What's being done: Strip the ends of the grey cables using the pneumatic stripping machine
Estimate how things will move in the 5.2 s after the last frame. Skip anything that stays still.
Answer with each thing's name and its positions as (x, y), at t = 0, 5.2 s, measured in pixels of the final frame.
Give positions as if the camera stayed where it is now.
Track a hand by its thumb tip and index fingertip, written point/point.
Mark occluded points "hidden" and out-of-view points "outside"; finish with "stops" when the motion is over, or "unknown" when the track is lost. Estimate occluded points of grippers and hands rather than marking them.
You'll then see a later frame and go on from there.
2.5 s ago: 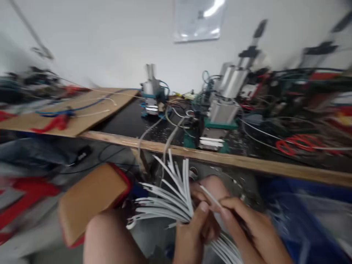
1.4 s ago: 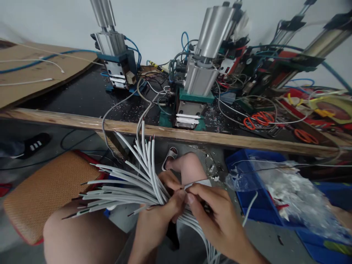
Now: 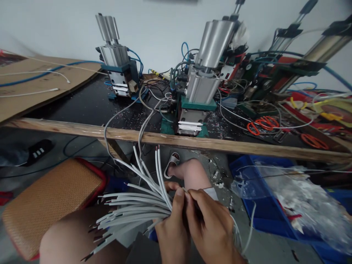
right hand: (190, 196)/(183, 200) (205, 204)/(191, 201)

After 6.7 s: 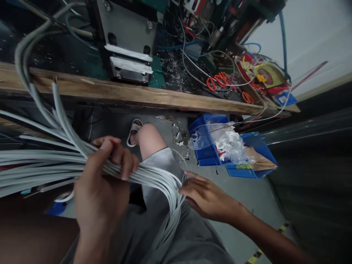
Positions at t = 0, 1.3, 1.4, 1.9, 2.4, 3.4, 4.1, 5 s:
bundle of grey cables: (74, 163) (140, 151) (138, 152) (121, 157) (92, 164) (20, 193) (40, 199) (54, 190)
single grey cable: hidden hidden hidden (193, 190) (168, 156) (142, 156) (131, 162) (126, 152)
left hand: (112, 142)/(116, 146) (179, 163)/(163, 143) (177, 163)/(162, 143) (163, 163)/(157, 143) (138, 162)/(148, 165) (101, 144)/(113, 147) (120, 159)/(119, 163) (114, 149)/(114, 153)
right hand: (185, 196)/(179, 194) (173, 179)/(170, 179) (173, 181)/(171, 181) (177, 164)/(175, 172) (174, 178)/(178, 176) (152, 163)/(142, 171) (131, 167)/(127, 174) (129, 155)/(122, 165)

